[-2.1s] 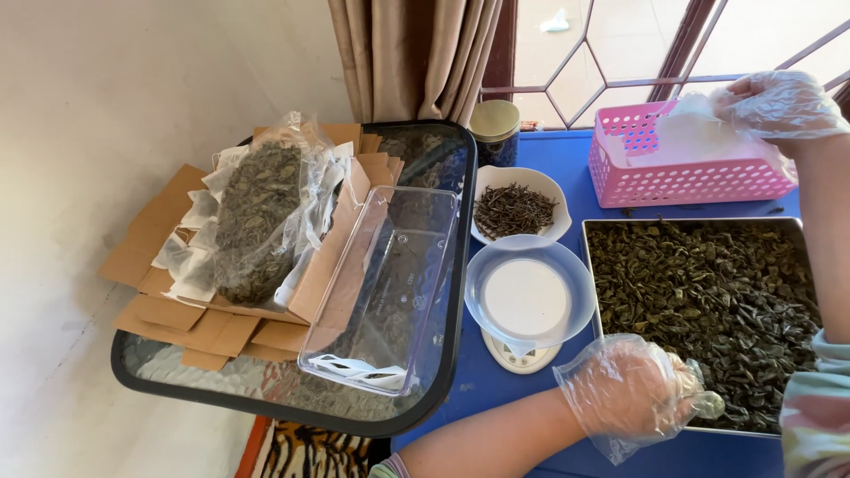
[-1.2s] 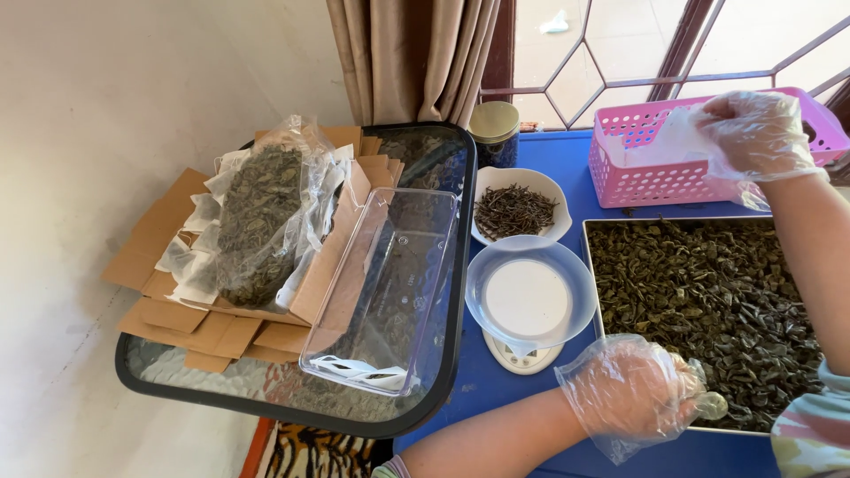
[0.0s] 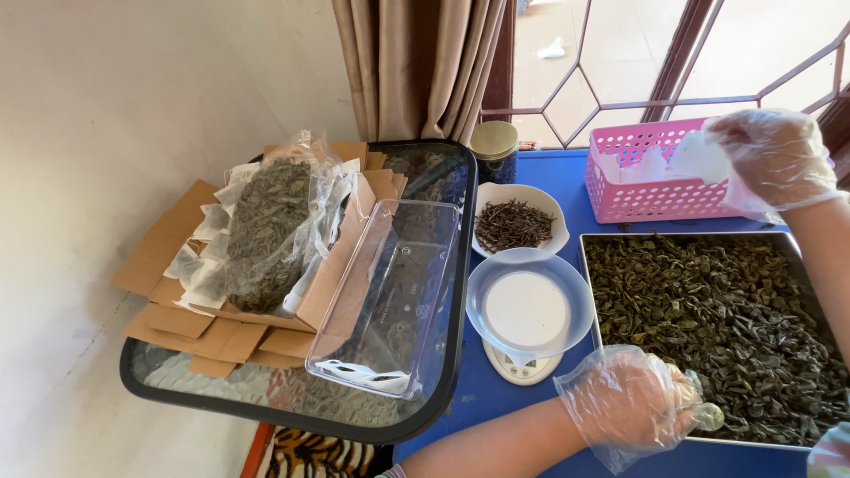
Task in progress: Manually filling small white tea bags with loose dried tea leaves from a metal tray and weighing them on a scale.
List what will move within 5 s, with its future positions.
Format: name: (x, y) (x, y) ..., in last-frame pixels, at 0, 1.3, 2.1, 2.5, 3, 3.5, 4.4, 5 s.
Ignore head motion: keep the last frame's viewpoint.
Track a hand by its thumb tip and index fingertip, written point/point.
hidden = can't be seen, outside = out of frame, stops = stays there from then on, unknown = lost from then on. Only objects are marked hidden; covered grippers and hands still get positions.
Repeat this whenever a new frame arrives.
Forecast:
small white tea bag: (701, 155) (694, 161) (741, 134) (649, 307) (681, 351) (678, 340) (676, 330) (671, 356)
left hand: (696, 413)/(673, 406) (693, 414)/(675, 405) (691, 413)/(640, 415) (640, 318)/(675, 344) (672, 352)/(668, 372) (674, 343)/(667, 349) (679, 394)/(660, 383) (643, 326)/(633, 308)
right hand: (721, 131)/(714, 126) (707, 153)/(699, 153) (766, 122)/(756, 140) (679, 303)/(659, 300) (670, 323)/(650, 314) (662, 319)/(656, 316) (690, 312)/(689, 301) (684, 346)/(680, 340)

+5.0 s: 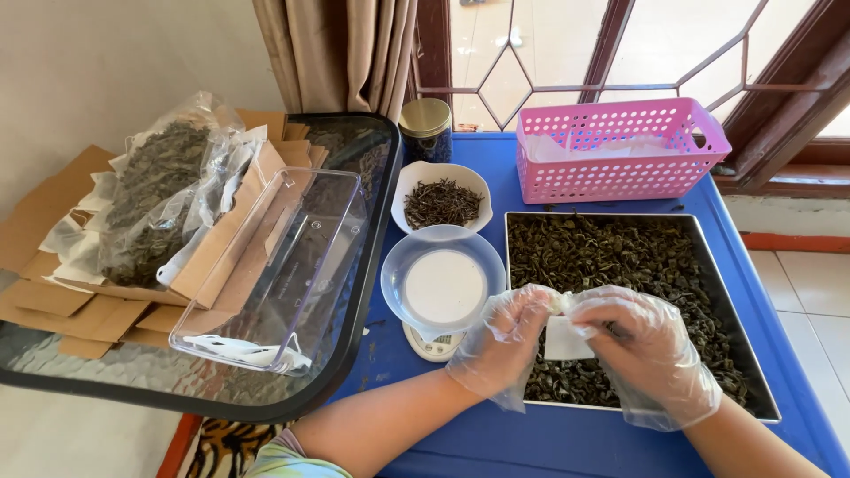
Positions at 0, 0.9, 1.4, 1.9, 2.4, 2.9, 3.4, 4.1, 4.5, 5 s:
small white tea bag: (568, 336) (568, 347) (568, 367) (564, 349) (562, 336) (560, 325) (560, 321) (555, 339) (552, 333) (547, 318)
left hand: (543, 307)/(542, 290) (557, 323)/(561, 332) (553, 344)/(538, 347) (547, 320)/(514, 328) (545, 323)/(529, 342) (554, 318)/(538, 341) (555, 315)/(541, 332) (580, 360)/(558, 342) (562, 342)/(562, 335) (555, 325)/(557, 319)
right hand: (579, 326)/(575, 319) (575, 328)/(575, 325) (565, 351)/(573, 340) (566, 350)/(573, 338) (560, 338)/(563, 323) (561, 355)/(559, 342) (552, 341)/(563, 337) (581, 342)/(544, 338) (569, 337)/(555, 328) (560, 353)/(559, 318)

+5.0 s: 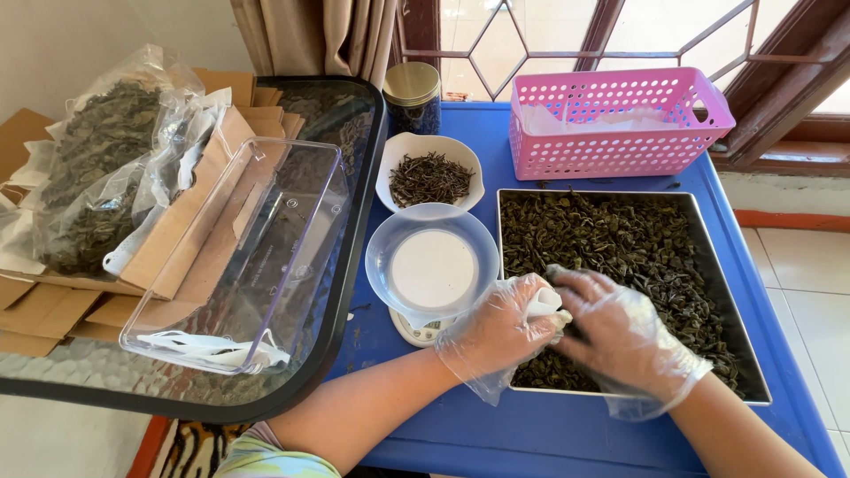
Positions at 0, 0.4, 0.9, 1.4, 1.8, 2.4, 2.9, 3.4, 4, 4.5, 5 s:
small white tea bag: (543, 305) (549, 315) (571, 300) (576, 286) stops
pinch of dried tea leaves: hidden hidden hidden (596, 250) (604, 260) (596, 273) (599, 273) (602, 280) (593, 281) stops
left hand: (551, 313)/(554, 307) (556, 317)/(555, 314) (587, 302)/(587, 299) (599, 295)/(587, 297) (599, 296)/(589, 295) (594, 295)/(585, 298) (595, 301)/(583, 300) (597, 300)/(587, 295) (599, 297)/(584, 299) (595, 297)/(588, 298) (600, 297)/(579, 304)
right hand: (553, 339)/(553, 303) (569, 324)/(553, 296) (572, 296)/(558, 271) (602, 231)/(610, 224) (617, 259)/(625, 250) (608, 275)/(625, 257) (626, 285)/(624, 262) (611, 280)/(621, 279) (608, 277)/(615, 287) (602, 285)/(616, 284) (617, 286)/(628, 275)

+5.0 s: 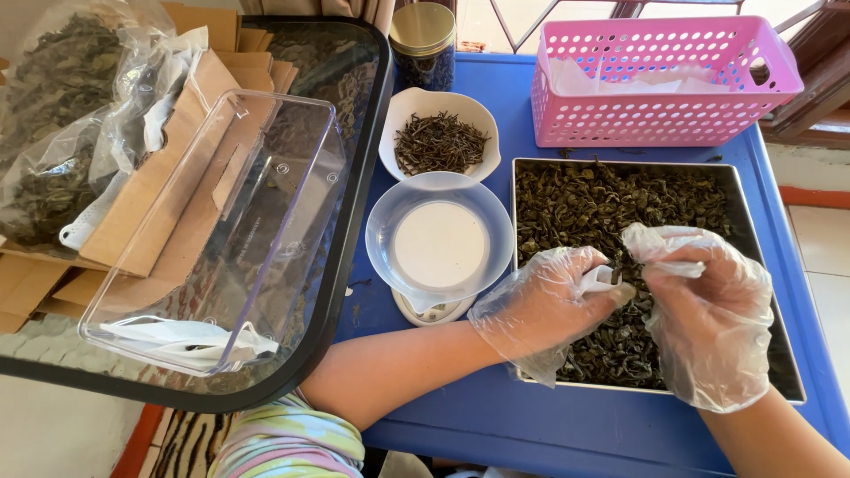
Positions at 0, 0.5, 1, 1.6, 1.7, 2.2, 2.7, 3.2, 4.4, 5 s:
small white tea bag: (598, 280) (598, 278) (595, 280) (598, 278) (591, 276) (587, 276) (605, 259) (606, 261) (626, 256) (618, 249)
left hand: (629, 289)/(602, 293) (627, 286)/(617, 284) (624, 290)/(616, 284) (630, 291)/(628, 268) (618, 290)/(612, 288) (616, 291)/(607, 286) (614, 277)/(611, 277) (626, 280)/(626, 265) (605, 261)/(622, 238) (599, 252)/(619, 239)
right hand: (648, 275)/(663, 264) (627, 266)/(630, 256) (620, 286)/(627, 261) (629, 288)/(616, 268) (620, 290)/(603, 285) (615, 291)/(599, 272) (645, 248)/(641, 243) (631, 274)/(618, 255) (611, 278)/(606, 257) (639, 263)/(645, 254)

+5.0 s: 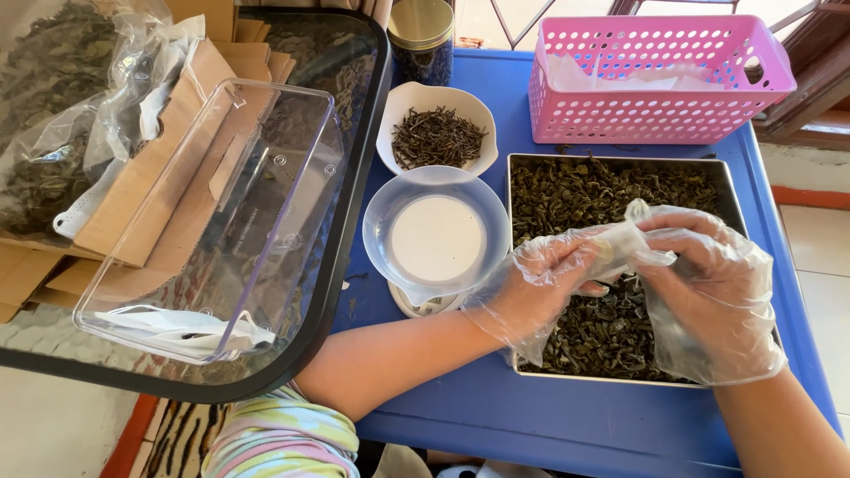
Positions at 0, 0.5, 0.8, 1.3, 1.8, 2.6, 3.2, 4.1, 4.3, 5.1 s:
small white tea bag: (616, 247) (619, 247) (622, 241) (618, 238) (622, 245) (593, 270) (593, 272) (595, 285) stops
left hand: (597, 250)/(617, 237) (602, 253)/(622, 231) (599, 256)/(615, 235) (597, 254)/(615, 230) (601, 259)/(621, 242) (613, 293)/(601, 284) (629, 284)/(581, 291) (609, 289)/(603, 296) (625, 293)/(595, 295) (615, 292)/(582, 299)
right hand: (637, 261)/(643, 252) (633, 278)/(643, 256) (624, 258)/(643, 237) (626, 259)/(639, 243) (633, 260)/(627, 250) (643, 265)/(634, 256) (604, 286)/(594, 256) (645, 283)/(649, 277) (641, 287)/(650, 273) (638, 288)/(638, 279)

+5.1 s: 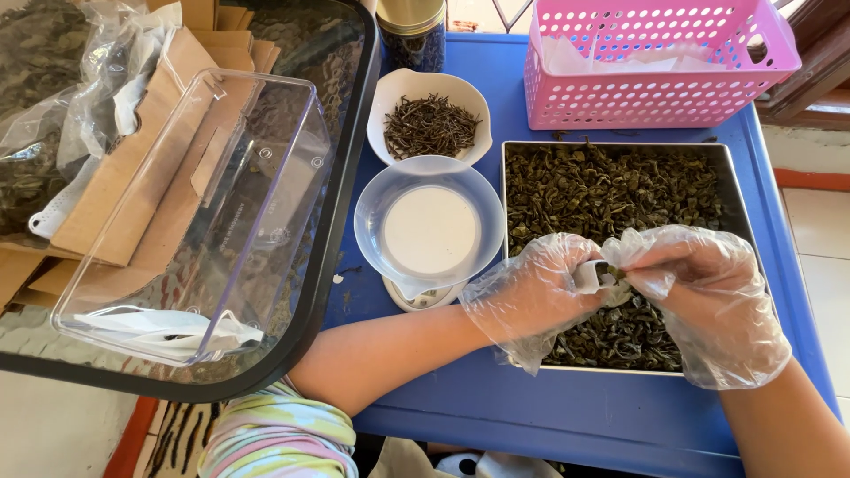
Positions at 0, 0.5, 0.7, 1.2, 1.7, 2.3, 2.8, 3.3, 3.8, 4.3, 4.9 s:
small white tea bag: (590, 276) (589, 276) (590, 277) (589, 275) (589, 277) (586, 272) (587, 270) (584, 260) (613, 241) (601, 251) (603, 252)
left hand: (610, 281)/(577, 288) (614, 283)/(591, 287) (625, 288)/(589, 288) (618, 281)/(578, 289) (621, 288)/(590, 294) (616, 280)/(598, 283) (618, 291)/(617, 256) (611, 277)/(601, 223) (593, 247)/(591, 232) (592, 247)/(592, 240) (594, 247)/(595, 243)
right hand: (634, 276)/(634, 267) (618, 287)/(614, 261) (616, 280)/(612, 260) (627, 281)/(629, 268) (615, 282)/(608, 267) (600, 282)/(598, 263) (604, 276)/(607, 267) (606, 279)/(595, 260) (655, 239)/(639, 231) (613, 269)/(605, 251) (609, 266)/(615, 253)

